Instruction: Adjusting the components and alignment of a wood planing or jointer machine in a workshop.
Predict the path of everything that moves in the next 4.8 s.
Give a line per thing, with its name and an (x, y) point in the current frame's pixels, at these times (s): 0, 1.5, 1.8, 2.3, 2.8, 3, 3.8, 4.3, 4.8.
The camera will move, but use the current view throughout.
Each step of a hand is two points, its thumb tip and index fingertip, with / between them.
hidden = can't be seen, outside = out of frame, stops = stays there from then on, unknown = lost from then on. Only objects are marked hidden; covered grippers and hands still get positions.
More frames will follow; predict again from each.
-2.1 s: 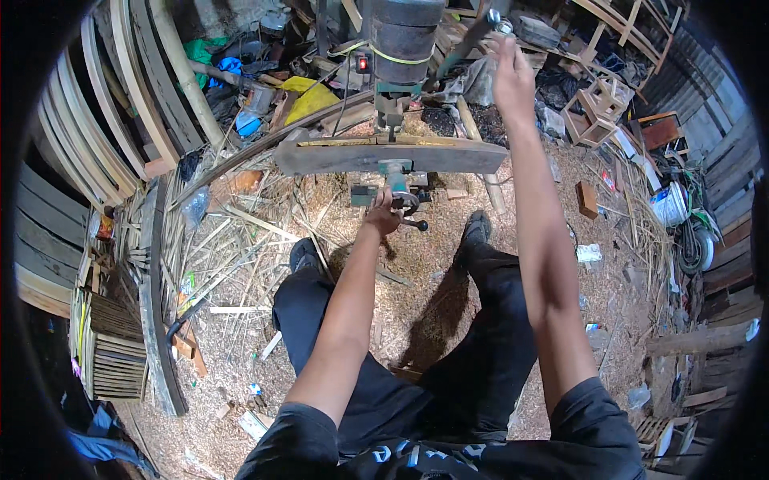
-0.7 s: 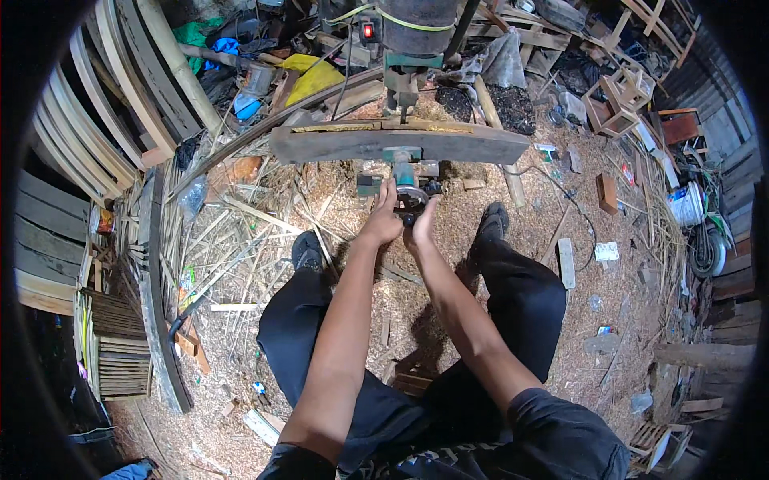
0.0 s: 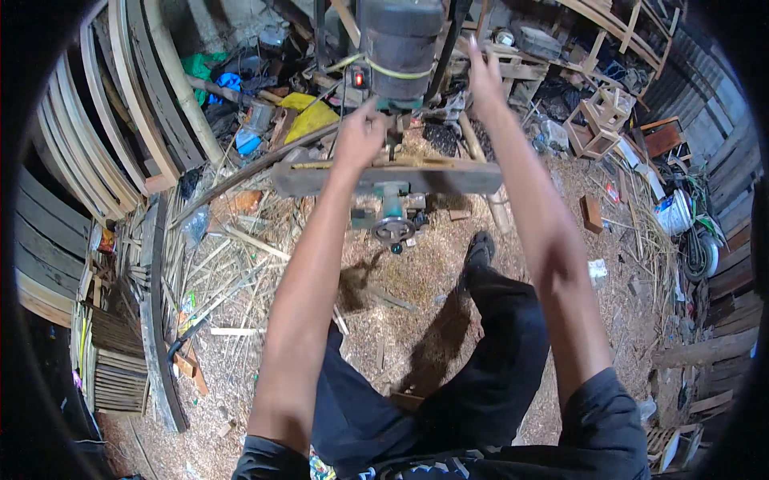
teal feed lever with black grip: (448, 46) (453, 105) (436, 168) (467, 81) (434, 62) stops
metal lever with black ball knob: (396, 247) (396, 247) (396, 247) (396, 247) hidden hidden hidden hidden (363, 242)
left hand: (380, 119)/(378, 102) (395, 214)/(384, 192) (394, 219)/(385, 202) (396, 223)/(385, 202) (403, 243)/(382, 206) (409, 247)/(384, 209) (404, 251)/(387, 212) (399, 251)/(390, 212) (368, 245)/(360, 236)
right hand: (474, 40)/(480, 47) (478, 68)/(468, 104) (435, 227)/(438, 235) (503, 99)/(490, 88) (439, 229)/(445, 230) (421, 216)/(422, 212) (416, 233)/(422, 227) (421, 234)/(428, 230) (406, 237)/(412, 231)

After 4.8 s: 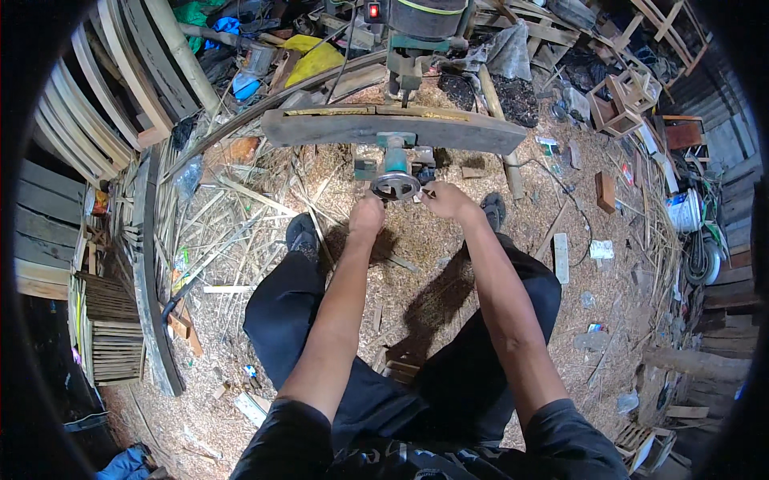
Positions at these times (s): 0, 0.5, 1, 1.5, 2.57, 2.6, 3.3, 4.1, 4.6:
teal feed lever with black grip: (466, 17) (466, 17) (466, 17) (466, 17) (466, 17) (466, 17) (509, 12) (469, 125) (462, 129)
round metal handwheel: (395, 186) (395, 186) (393, 187) (376, 188) (399, 185) (399, 185) (399, 185) (406, 191) (404, 184)
metal lever with black ball knob: (380, 199) (383, 220) (363, 221) (351, 220) (365, 214) stops
left hand: (384, 202)/(376, 191) (353, 219)/(347, 216) (357, 224)/(354, 226) (351, 221)/(348, 224) outside outside outside (413, 190)/(408, 174) (405, 193)/(403, 173)
right hand: (426, 199)/(433, 192) (421, 182)/(425, 183) (416, 186)/(408, 189) (409, 181)/(401, 185) outside outside outside (464, 178)/(475, 177) (458, 184)/(468, 184)

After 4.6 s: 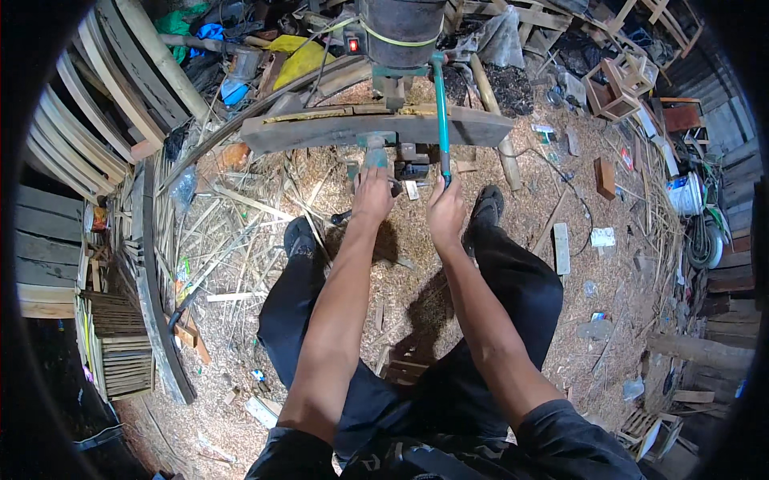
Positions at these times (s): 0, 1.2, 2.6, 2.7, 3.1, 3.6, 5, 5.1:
teal feed lever with black grip: (442, 120) (435, 120) (456, 7) (456, 7) (456, 7) (456, 7) (444, 119) (443, 119)
round metal handwheel: (382, 187) (383, 173) (376, 204) (376, 204) (376, 204) (376, 204) (383, 189) (382, 187)
metal lever with black ball knob: (341, 217) (341, 217) (366, 212) (344, 212) (359, 210) (344, 216) stops
left hand: (386, 192)/(383, 171) (383, 188)/(385, 177) (350, 222)/(335, 211) (336, 219)/(321, 212) (351, 208)/(342, 210) (398, 8)/outside (393, 188)/(381, 172) (394, 185)/(379, 173)
right hand: (441, 179)/(452, 178) (428, 178)/(438, 179) (424, 185)/(429, 175) (410, 173)/(414, 163) (428, 175)/(434, 165) outside (440, 179)/(450, 180) (440, 179)/(449, 179)

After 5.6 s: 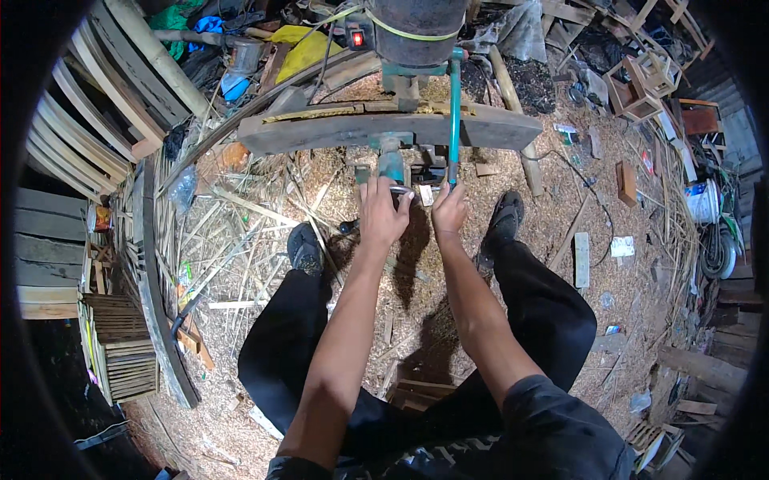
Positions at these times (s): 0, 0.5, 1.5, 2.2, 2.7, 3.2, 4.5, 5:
teal feed lever with black grip: (455, 118) (476, 106) outside outside outside outside (459, 35) (466, 122)
round metal handwheel: (390, 193) (391, 199) (378, 201) (365, 202) (379, 206) (379, 206) (349, 193) (386, 202)
left hand: (406, 195)/(391, 184) (403, 192)/(385, 172) (347, 231)/(342, 231) (349, 233)/(342, 234) (356, 146)/(350, 127) outside (340, 161)/(339, 158) (389, 189)/(381, 176)
right hand: (445, 185)/(456, 182) (487, 165)/(495, 143) (403, 202)/(394, 173) (397, 205)/(385, 172) (436, 141)/(431, 113) outside (442, 63)/(472, 73) (463, 190)/(477, 190)

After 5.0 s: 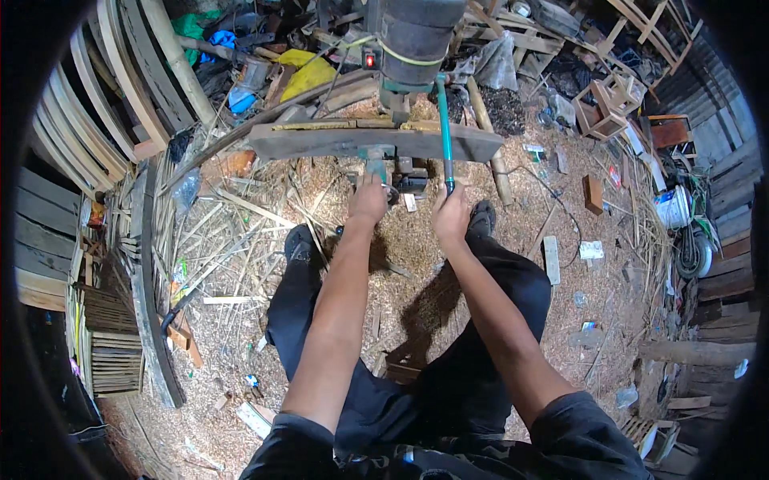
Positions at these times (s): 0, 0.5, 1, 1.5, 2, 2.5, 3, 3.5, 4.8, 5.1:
teal feed lever with black grip: (445, 132) (440, 134) (435, 135) (439, 134) (475, 22) (475, 22) (475, 22) (475, 22) (475, 22) outside
round metal handwheel: (380, 196) (379, 190) (378, 186) (380, 193) (383, 198) (360, 194) (360, 190) (368, 186) (379, 191) (379, 191)
metal lever with black ball knob: (341, 230) (341, 230) (341, 230) (341, 230) (347, 226) (352, 221) (356, 224) (367, 227) (369, 220) (369, 220)
left hand: (381, 190)/(374, 179) (382, 191)/(376, 183) (381, 196)/(377, 187) (382, 192)/(374, 181) (379, 209)/(366, 175) (355, 241)/(337, 220) (369, 254)/(344, 226) (368, 259)/(347, 230) outside outside
right hand: (442, 186)/(453, 187) (435, 192)/(447, 187) (425, 194)/(436, 187) (437, 193)/(447, 181) (503, 112)/(496, 107) (380, 194)/(384, 174) (375, 203)/(389, 179) (370, 205)/(384, 179) outside outside

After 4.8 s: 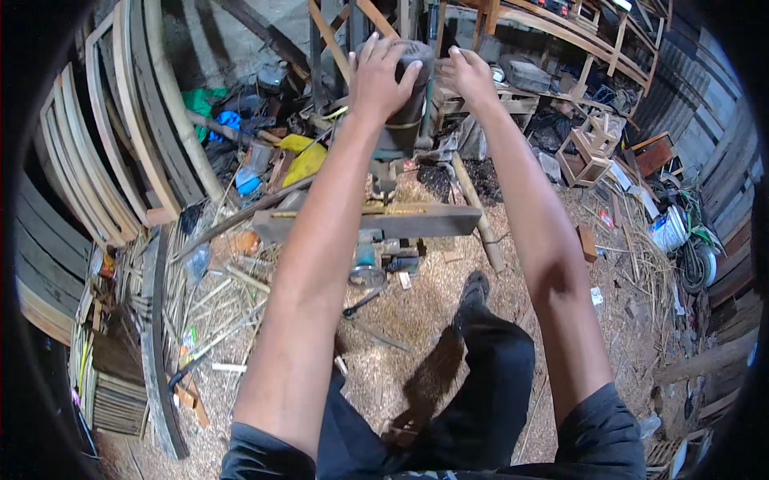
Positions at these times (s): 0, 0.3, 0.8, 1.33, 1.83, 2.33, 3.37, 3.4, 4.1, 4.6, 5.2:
teal feed lever with black grip: (431, 74) (456, 77) (431, 108) (458, 159) (424, 149) (432, 171) (430, 215) (430, 215) (429, 217) (427, 215) (448, 152)
left hand: (416, 65)/(401, 45) (435, 61)/(422, 46) (421, 69)/(412, 52) (388, 218)/(372, 199) (358, 268)/(355, 256) (369, 269)/(365, 261) (379, 271)/(373, 261) (379, 271)/(372, 262) (379, 271)/(373, 265) (381, 273)/(373, 264) (371, 272)/(363, 254)
right hand: (453, 51)/(450, 55) (445, 40)/(446, 50) (468, 5)/(453, 28) (491, 135)/(465, 145) (451, 143)/(449, 155) (459, 198)/(459, 202) (434, 267)/(444, 250) (432, 267)/(443, 250) (424, 271)/(436, 257) (421, 270)/(434, 257) (486, 153)/(467, 151)

